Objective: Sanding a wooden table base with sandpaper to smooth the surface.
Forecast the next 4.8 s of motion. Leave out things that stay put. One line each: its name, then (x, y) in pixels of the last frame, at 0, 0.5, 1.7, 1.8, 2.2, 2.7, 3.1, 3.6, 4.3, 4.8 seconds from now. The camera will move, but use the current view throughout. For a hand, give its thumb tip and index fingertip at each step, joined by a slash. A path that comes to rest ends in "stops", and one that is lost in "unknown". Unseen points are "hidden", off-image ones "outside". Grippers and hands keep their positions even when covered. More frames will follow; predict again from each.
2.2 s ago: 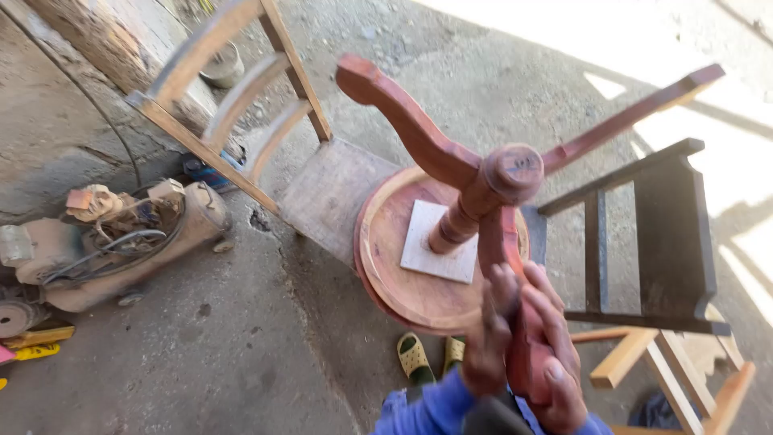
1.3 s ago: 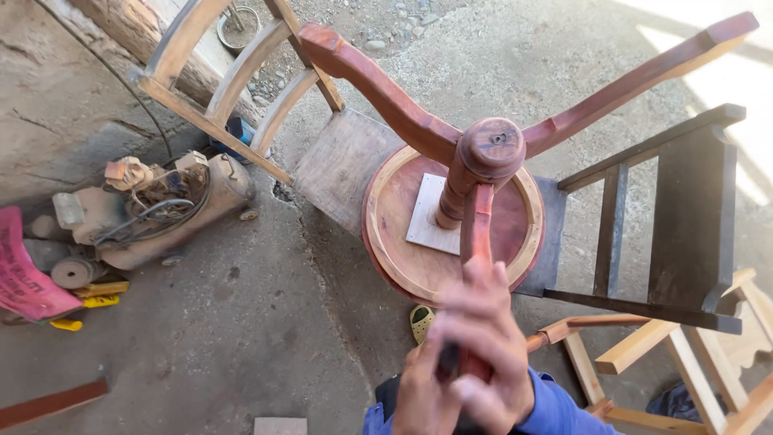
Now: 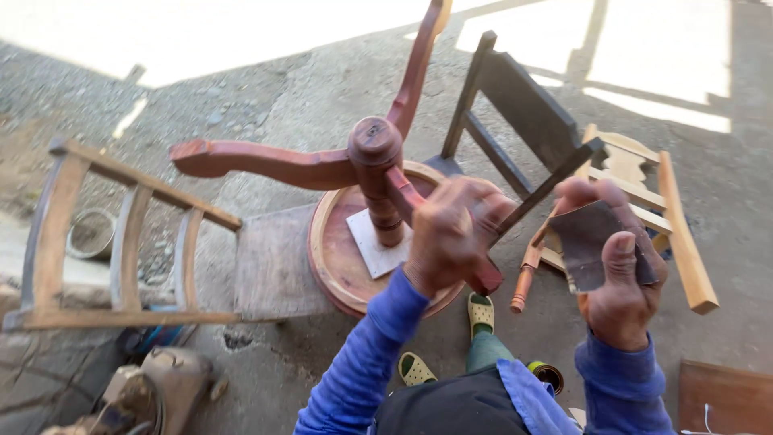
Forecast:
reddish three-legged wooden pedestal table: (382, 193) (409, 187) (457, 180) (454, 184) (462, 178) (437, 177) (432, 172) (440, 171) (439, 160) (439, 150)
dark folded sandpaper: (598, 244) hidden hidden hidden hidden (540, 247) (483, 248) (460, 229) hidden hidden
left hand: (508, 206)/(504, 203) (436, 181)/(458, 191) (432, 194)/(448, 185) (430, 191)/(444, 184) (449, 189)/(463, 181) (417, 123)/(402, 119) (415, 124)/(401, 116) (417, 126)/(404, 119) (425, 129)/(407, 118) (424, 122)/(408, 111)
right hand: (609, 236)/(577, 187) (503, 231)/(464, 203) (542, 247)/(489, 197) (534, 240)/(480, 201) (575, 264)/(513, 203) (571, 262)/(529, 232) (507, 256)/(475, 238) (480, 239)/(453, 222) (427, 184)/(420, 174) (420, 169)/(402, 173)

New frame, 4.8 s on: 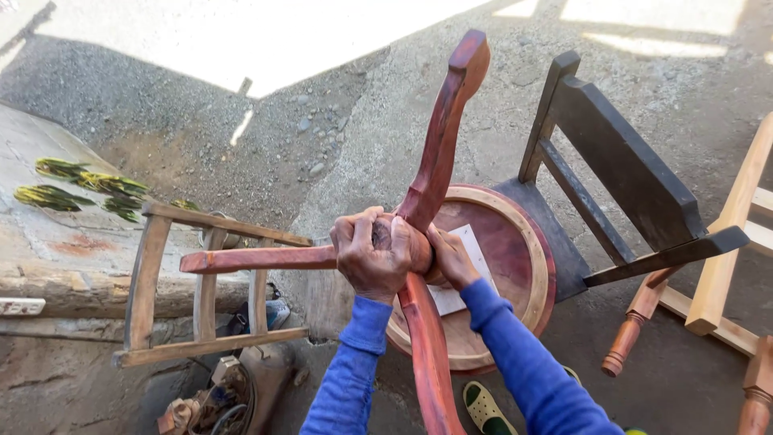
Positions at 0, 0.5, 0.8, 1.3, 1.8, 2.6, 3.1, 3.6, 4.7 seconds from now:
right hand: (432, 231)/(416, 233) (433, 237)/(416, 241) (434, 270)/(427, 248) (430, 254)/(424, 232) (444, 260)/(432, 245) (436, 251)/(422, 236) (436, 236)/(417, 228) (433, 229)/(414, 234) (445, 230)/(422, 236)

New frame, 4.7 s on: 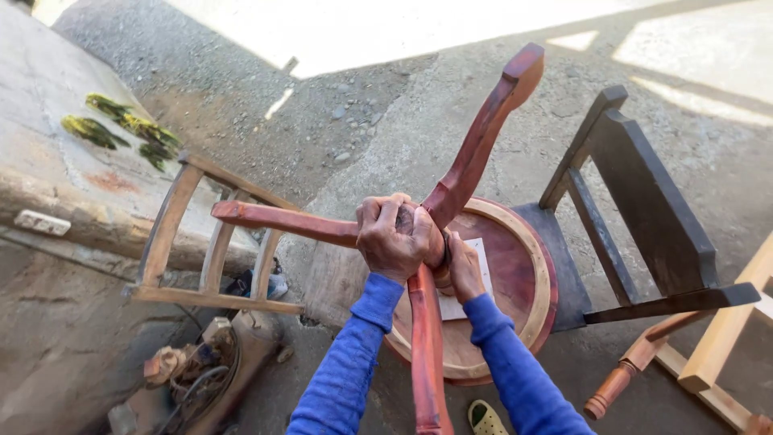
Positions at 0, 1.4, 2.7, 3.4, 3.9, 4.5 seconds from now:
reddish three-legged wooden pedestal table: (432, 247) (449, 221) (436, 220) (442, 220) (437, 220) (425, 214)
dark folded sandpaper: (444, 254) (454, 227) (461, 226) (495, 162) (490, 175) (458, 227)
right hand: (458, 236)/(435, 237) (472, 198)/(451, 192) (474, 205)/(453, 197) (517, 150)/(483, 141) (507, 152)/(478, 145) (469, 205)/(453, 197)

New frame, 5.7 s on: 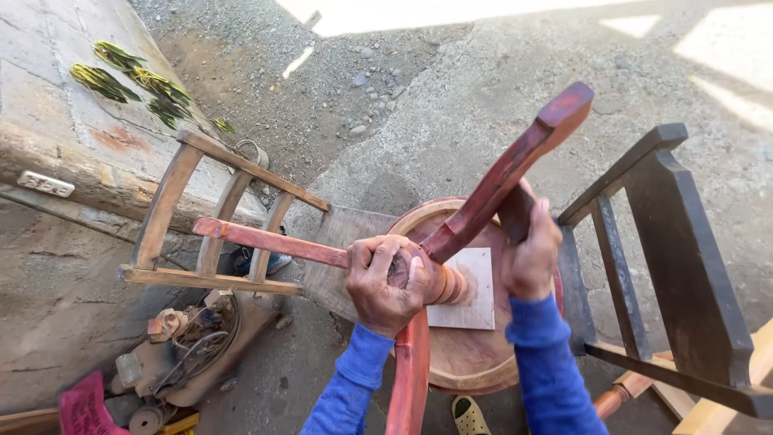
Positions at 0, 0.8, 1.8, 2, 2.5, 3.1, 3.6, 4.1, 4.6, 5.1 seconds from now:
reddish three-legged wooden pedestal table: (440, 280) (442, 281) (433, 282) (436, 286) (443, 300) (441, 309) (432, 311) (433, 322) (452, 335) (453, 339)
dark folded sandpaper: (515, 213) hidden hidden (502, 201) (498, 238) (523, 309) (494, 313) (537, 317) (578, 324) (565, 325)
left hand: (418, 260)/(408, 247) (416, 263)/(404, 246) (417, 258)/(404, 245) (419, 257)/(405, 245) (431, 269)/(415, 251) (433, 301)/(439, 261) (429, 262)/(428, 247) (424, 253)/(425, 240) stops
right hand: (553, 199)/(519, 171) (570, 211)/(549, 195) (520, 184)/(523, 153) (532, 176)/(493, 163) (520, 209)/(499, 202) (552, 290)/(532, 269) (518, 291)/(499, 278) (554, 286)/(534, 277) (611, 313)/(581, 288) (596, 314)/(565, 286)

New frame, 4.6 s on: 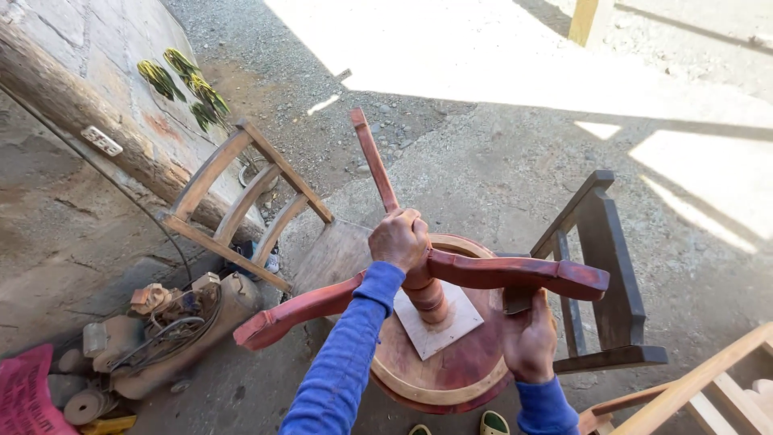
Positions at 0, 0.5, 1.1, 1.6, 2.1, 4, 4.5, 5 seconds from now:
reddish three-legged wooden pedestal table: (423, 288) (423, 292) (419, 304) (418, 308) (403, 301) (432, 310) (415, 306) (412, 290)
dark folded sandpaper: (518, 300) (509, 299) (529, 302) (533, 306) (551, 325) hidden (646, 274) (498, 247)
left hand: (418, 219)/(418, 215) (418, 218)/(416, 216) (422, 224)/(421, 225) (431, 227)/(428, 228) (423, 223)/(422, 225) (438, 237)/(406, 216) (526, 285)/(481, 228) (498, 260)/(492, 246)
right hand: (543, 293)/(524, 272) (531, 290)/(514, 270) (555, 300)/(536, 276) (562, 303)/(544, 278) (590, 334)/(569, 315) (571, 240)/(565, 252) (647, 269)/(642, 260) (563, 253)/(566, 241)

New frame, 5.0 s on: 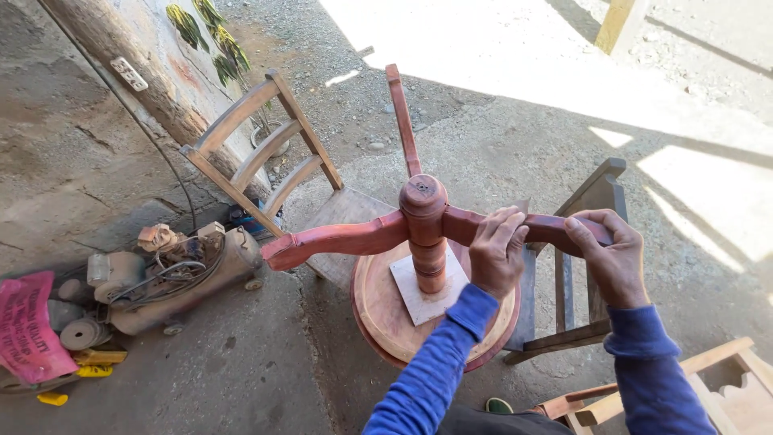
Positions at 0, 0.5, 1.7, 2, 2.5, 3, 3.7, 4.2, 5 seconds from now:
reddish three-legged wooden pedestal table: (428, 244) (421, 248) (395, 243) (392, 238) (387, 240) (399, 235) (414, 227) (417, 226) (432, 224)
dark folded sandpaper: (519, 210) (527, 222) (260, 211) (266, 164) (455, 298) (441, 249) (437, 249) (427, 230) (419, 238)
left hand: (518, 221)/(513, 209) (531, 236)/(528, 218) (274, 212)/(268, 201) (273, 161)/(275, 157) (449, 305)/(454, 282) (437, 259)/(447, 252) (434, 259)/(443, 253) (427, 241)/(427, 229) (426, 244)/(425, 234)
right hand: (574, 224)/(577, 217) (601, 215)/(590, 227) (572, 243)/(545, 260) (522, 292)/(500, 294) (484, 303)/(480, 280) (471, 313)/(467, 278) (463, 318)/(467, 279) stops

